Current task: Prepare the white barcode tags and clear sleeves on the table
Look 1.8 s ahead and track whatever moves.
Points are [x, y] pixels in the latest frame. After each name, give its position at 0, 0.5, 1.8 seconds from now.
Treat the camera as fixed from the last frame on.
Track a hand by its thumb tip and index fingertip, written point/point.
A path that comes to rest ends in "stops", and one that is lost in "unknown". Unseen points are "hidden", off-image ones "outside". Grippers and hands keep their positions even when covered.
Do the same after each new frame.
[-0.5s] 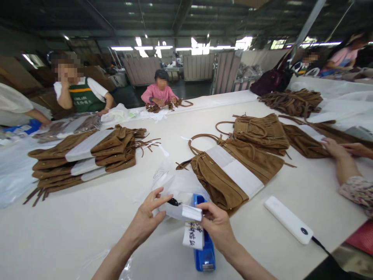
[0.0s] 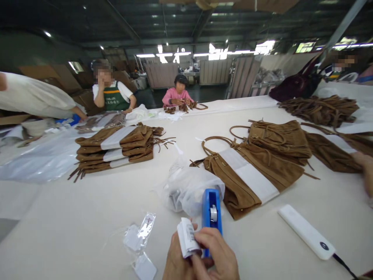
strip of barcode labels: [188, 237] [173, 269] [179, 268]
left hand: [198, 255]/[193, 227] outside/[190, 269] [171, 245]/[196, 267]
right hand: [199, 252]/[194, 241] [178, 258]/[170, 244] [187, 242]/[189, 249]

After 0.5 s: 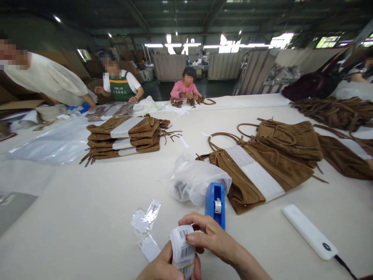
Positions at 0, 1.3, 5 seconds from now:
strip of barcode labels: [184, 249] [186, 250] outside
left hand: outside/[198, 251] [179, 229]/[202, 250] outside
right hand: [189, 240]/[181, 227] [194, 228]/[195, 234] unknown

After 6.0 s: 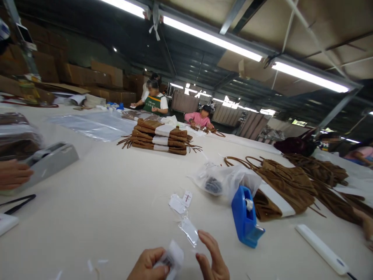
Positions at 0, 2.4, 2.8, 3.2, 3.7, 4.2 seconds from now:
strip of barcode labels: [171, 260] [152, 233] stops
white hang tag in clear sleeve: [189, 231] [189, 231] [195, 224] [205, 227] stops
small barcode sticker: hidden [207, 255] [215, 238] [221, 209] [220, 212] [216, 214]
left hand: [170, 270]/[172, 267] [186, 226]/[191, 219] [189, 223]/[193, 217] [202, 232]/[201, 224] [203, 234]/[198, 239] [204, 230]/[201, 236]
right hand: [200, 252]/[200, 236] [214, 255]/[213, 260] [218, 252]/[221, 240] [213, 220]/[224, 217] [211, 221]/[221, 219] [207, 224]/[218, 222]

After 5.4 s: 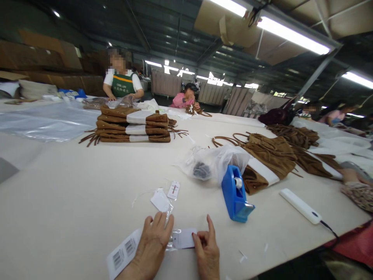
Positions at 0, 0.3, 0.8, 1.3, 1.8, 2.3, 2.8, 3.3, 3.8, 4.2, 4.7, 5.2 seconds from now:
white hang tag in clear sleeve: [185, 238] [188, 238] [185, 243] [182, 243] [181, 243] [181, 243] [181, 242] [182, 242] [182, 242] [184, 243] [184, 236] [172, 243]
small barcode sticker: [206, 218] [208, 217] [189, 233] [184, 241] [182, 242] [183, 243] [182, 242] [182, 243] [181, 243] [184, 240] [187, 235] [174, 242]
left hand: [165, 232]/[174, 223] [173, 252]/[185, 241] [172, 251]/[182, 244] [171, 250]/[180, 245] [171, 250]/[180, 245] [171, 251]/[179, 245] [172, 252]/[179, 245] [173, 251]/[180, 243] [173, 251]/[180, 243] [172, 249]/[180, 242] [165, 248]/[177, 235] [163, 244]/[164, 239]
right hand: [197, 233]/[211, 218] [202, 229]/[213, 217] [194, 234]/[194, 236] [190, 236]/[191, 242] [188, 237]/[189, 242] [188, 239]/[189, 244] [187, 239]/[188, 244] [188, 241]/[188, 245] [184, 261]/[184, 243] [179, 265]/[178, 245] [192, 257]/[196, 239] [185, 258]/[183, 242]

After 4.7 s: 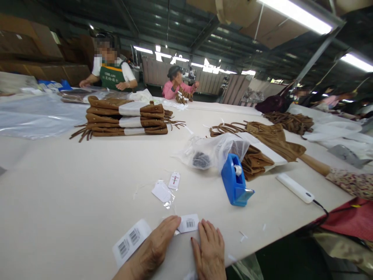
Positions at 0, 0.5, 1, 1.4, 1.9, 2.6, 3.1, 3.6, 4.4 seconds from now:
strip of barcode labels: [131, 242] [131, 242] [131, 242] [131, 242] [131, 242] [131, 242] [131, 242] [131, 242] [135, 257]
white hang tag in clear sleeve: [188, 224] [176, 231] [174, 239] [171, 245] [174, 251] [187, 239] [200, 228] [208, 216] [208, 206]
small barcode sticker: [190, 223] [178, 230] [175, 239] [173, 243] [179, 242] [188, 239] [202, 228] [210, 216] [210, 206]
left hand: [170, 236]/[181, 223] [167, 233]/[168, 228] [161, 243]/[164, 238] [163, 248]/[164, 239] [177, 246]/[174, 243] [181, 254]/[180, 247] [176, 245]/[175, 252] [172, 228]/[172, 238] [143, 252]/[136, 255]
right hand: [196, 242]/[199, 225] [189, 243]/[187, 229] [187, 246]/[185, 233] [184, 249]/[182, 235] [188, 247]/[183, 238] [192, 234]/[192, 232] [207, 222]/[207, 220] [214, 211]/[216, 209] [168, 250]/[169, 233]

